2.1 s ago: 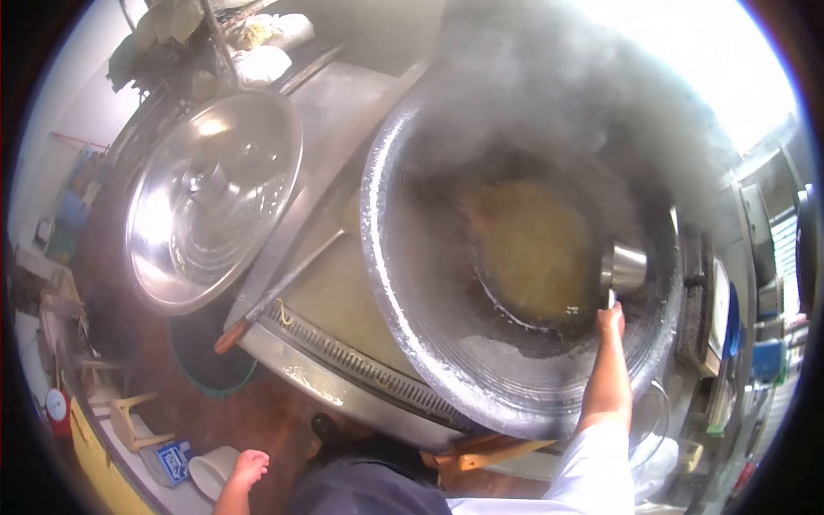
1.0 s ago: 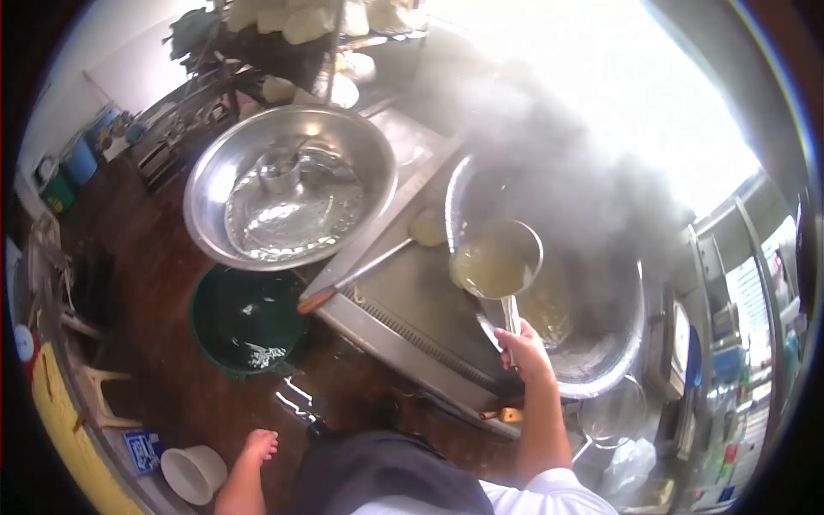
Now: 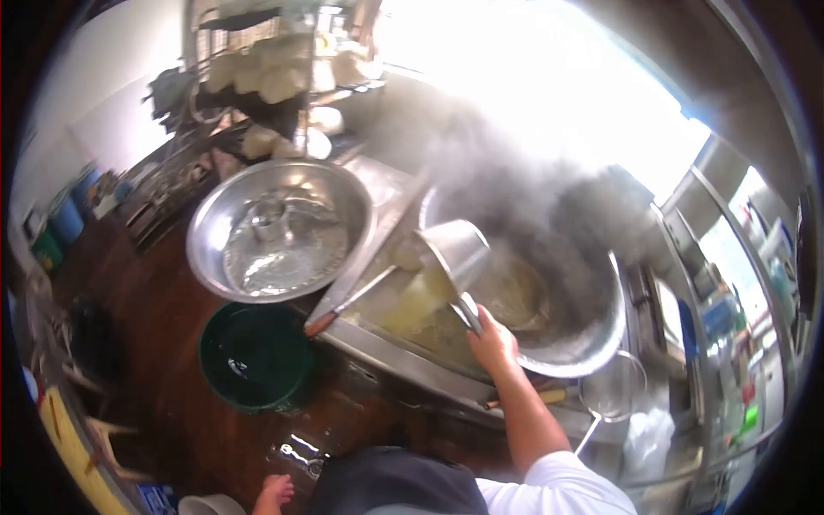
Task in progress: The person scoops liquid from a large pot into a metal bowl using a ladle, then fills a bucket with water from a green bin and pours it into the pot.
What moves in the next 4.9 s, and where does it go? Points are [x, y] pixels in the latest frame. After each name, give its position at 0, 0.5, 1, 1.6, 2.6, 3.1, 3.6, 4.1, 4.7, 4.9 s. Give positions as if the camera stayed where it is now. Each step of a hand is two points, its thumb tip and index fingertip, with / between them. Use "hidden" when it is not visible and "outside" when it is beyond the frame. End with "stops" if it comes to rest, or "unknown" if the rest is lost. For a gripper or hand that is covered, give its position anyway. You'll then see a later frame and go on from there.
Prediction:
steel ladle with deep cup: [453, 257] [540, 269] [587, 275] [484, 265] [468, 283] [458, 276] [433, 270] [489, 257] [583, 285] [546, 280]
left hand: [288, 474]/[288, 477] [302, 452]/[301, 455] [327, 434]/[326, 437] [323, 454]/[322, 457] [293, 489]/[294, 492] [290, 489]/[289, 491] [290, 487]/[290, 488] [291, 477]/[290, 480] [321, 450]/[321, 451] [328, 453]/[329, 453]
right hand: [471, 331]/[482, 304] [532, 308]/[537, 307] [579, 305]/[588, 299] [494, 295]/[495, 297] [453, 333]/[459, 337] [440, 351]/[451, 349] [448, 347]/[462, 331] [500, 317]/[500, 319] [574, 311]/[579, 311] [535, 304]/[539, 305]

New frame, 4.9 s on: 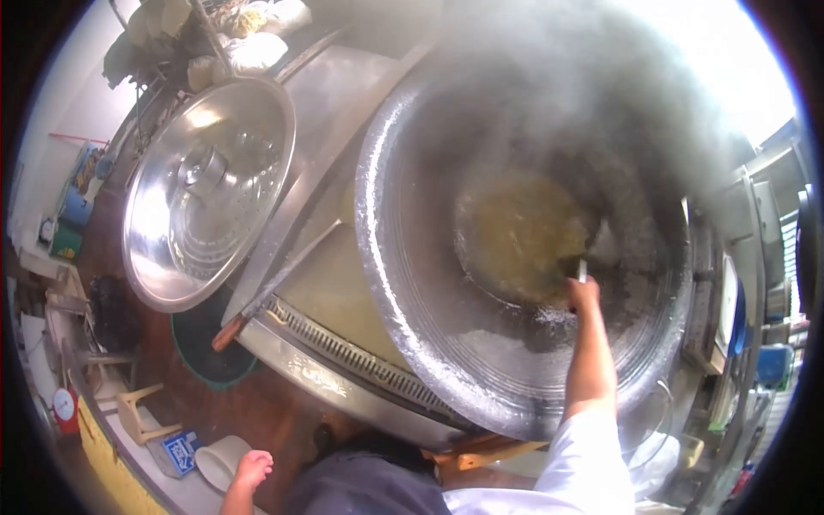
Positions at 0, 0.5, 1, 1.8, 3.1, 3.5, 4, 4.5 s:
steel ladle with deep cup: [592, 242] [454, 246] [378, 314] [339, 261] [474, 251] [374, 293] [341, 265] [618, 231]
left hand: [267, 458]/[270, 456] [266, 452]/[268, 451] [244, 457]/[246, 458] [244, 447]/[247, 447] [263, 445]/[265, 444] [248, 452]/[251, 453] [246, 471]/[250, 471] [261, 448]/[263, 447]
right hand: [568, 278]/[575, 278] [476, 335]/[477, 328] [399, 414]/[415, 410] [405, 408]/[427, 367] [492, 324]/[493, 320] [411, 412]/[429, 374] [411, 402]/[433, 357] [608, 280]/[618, 264]

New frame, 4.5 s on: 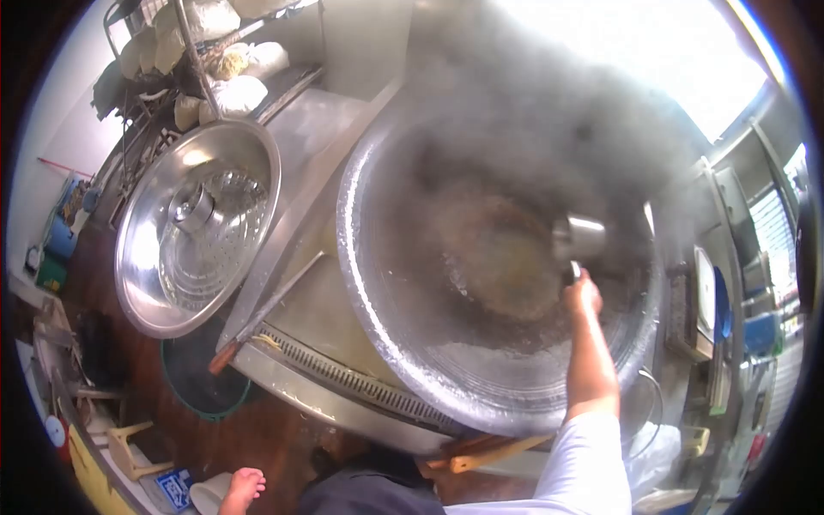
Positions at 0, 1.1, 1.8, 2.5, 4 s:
steel ladle with deep cup: [578, 238] [395, 282] [414, 211] [483, 253] [361, 337]
left hand: [258, 472]/[260, 472] [259, 472]/[261, 472] [246, 483]/[247, 483] [263, 478]/[264, 479] [351, 445]/[387, 461]
right hand: [574, 284]/[581, 269] [433, 389]/[436, 350] [452, 325]/[466, 286] [487, 311]/[495, 290] [365, 439]/[395, 408]

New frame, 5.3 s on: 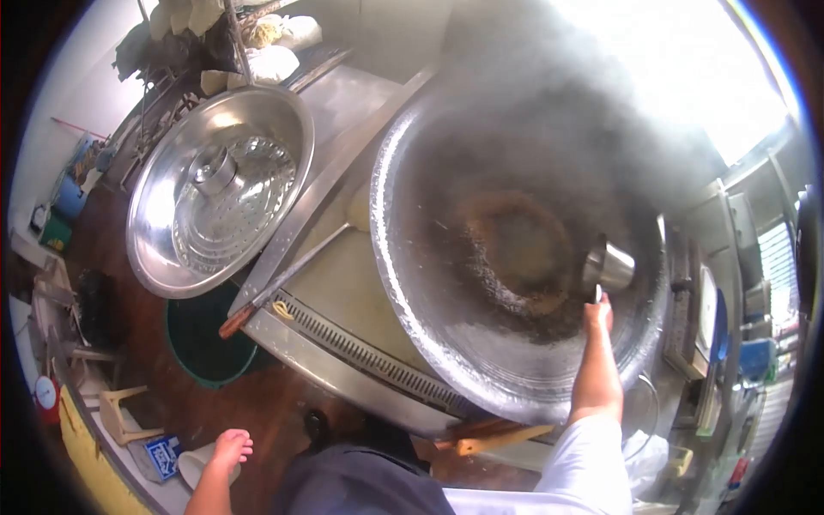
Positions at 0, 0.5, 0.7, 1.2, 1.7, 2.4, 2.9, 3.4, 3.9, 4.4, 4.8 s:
steel ladle with deep cup: [609, 267] [473, 236] [447, 225] [450, 187] [598, 262] [576, 242] [554, 223] [510, 240] [398, 227] [151, 253] [153, 395]
left hand: [245, 434]/[247, 433] [260, 440]/[262, 441] [255, 438]/[257, 438] [234, 445]/[234, 446] [253, 463]/[255, 464] [251, 446]/[251, 447] [248, 455]/[247, 455] [256, 467]/[257, 468] [255, 473]/[259, 474] [245, 513]/[251, 514] outside
right hand: [583, 299]/[597, 292] [485, 298]/[490, 273] [475, 315]/[477, 282] [474, 311]/[493, 268] [583, 287]/[591, 282] [458, 346]/[461, 300] [543, 283]/[559, 264] [510, 295]/[521, 276] [450, 339]/[462, 304] [211, 359]/[219, 326] [172, 418]/[179, 419]

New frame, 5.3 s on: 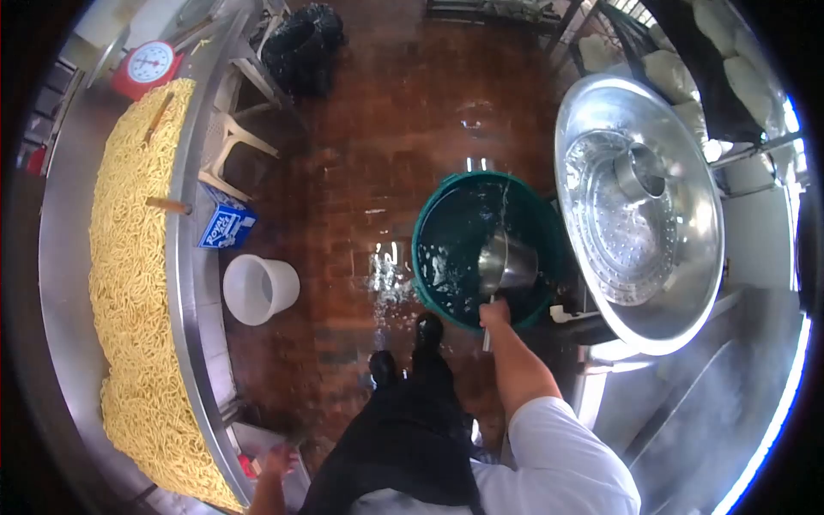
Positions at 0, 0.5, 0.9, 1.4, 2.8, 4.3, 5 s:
steel ladle with deep cup: [507, 264] [471, 278] [540, 412] [731, 428] [714, 341] [628, 453] [681, 501]
left hand: [288, 441]/[293, 445] [303, 427]/[305, 426] [296, 397]/[296, 395] [351, 385]/[348, 383] [297, 350]/[296, 347] [624, 364]/[626, 372] [565, 413]/[557, 407]
right hand: [484, 302]/[495, 299] [455, 320]/[462, 324] [509, 476]/[510, 471] [711, 467]/[709, 461] [627, 420]/[633, 411] [556, 504]/[564, 491] outside

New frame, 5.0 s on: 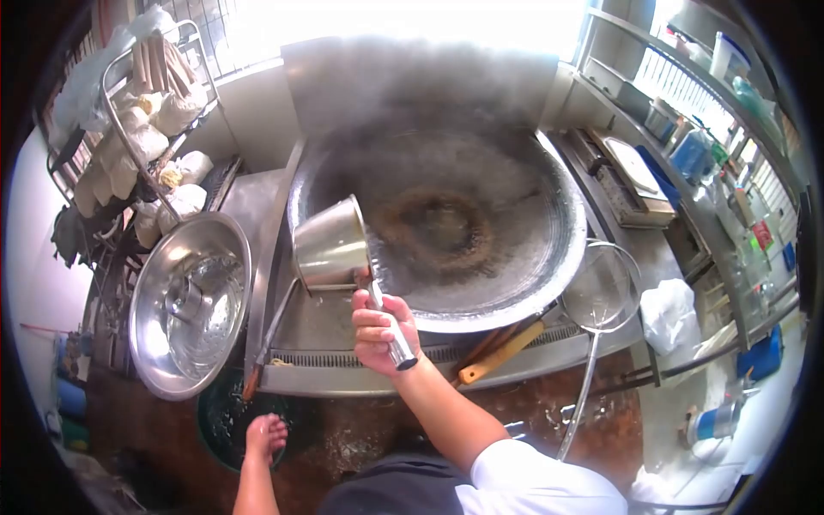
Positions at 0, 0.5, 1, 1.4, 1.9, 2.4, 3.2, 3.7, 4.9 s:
steel ladle with deep cup: [333, 246] [361, 268] [609, 272] [604, 279] [599, 285] hidden hidden hidden hidden
left hand: [274, 415]/[276, 418] [307, 497]/[307, 503] [308, 455]/[310, 456] [304, 486]/[305, 489] [300, 494]/[304, 497] outside outside [217, 508]/[215, 509] outside
right hand: [389, 296]/[367, 293] [413, 357]/[398, 350] [591, 316]/[580, 311] [616, 302]/[603, 300] [570, 293]/[574, 294] [413, 292]/[425, 262] [249, 417]/[259, 419] [219, 496]/[215, 490] [243, 483]/[228, 472]

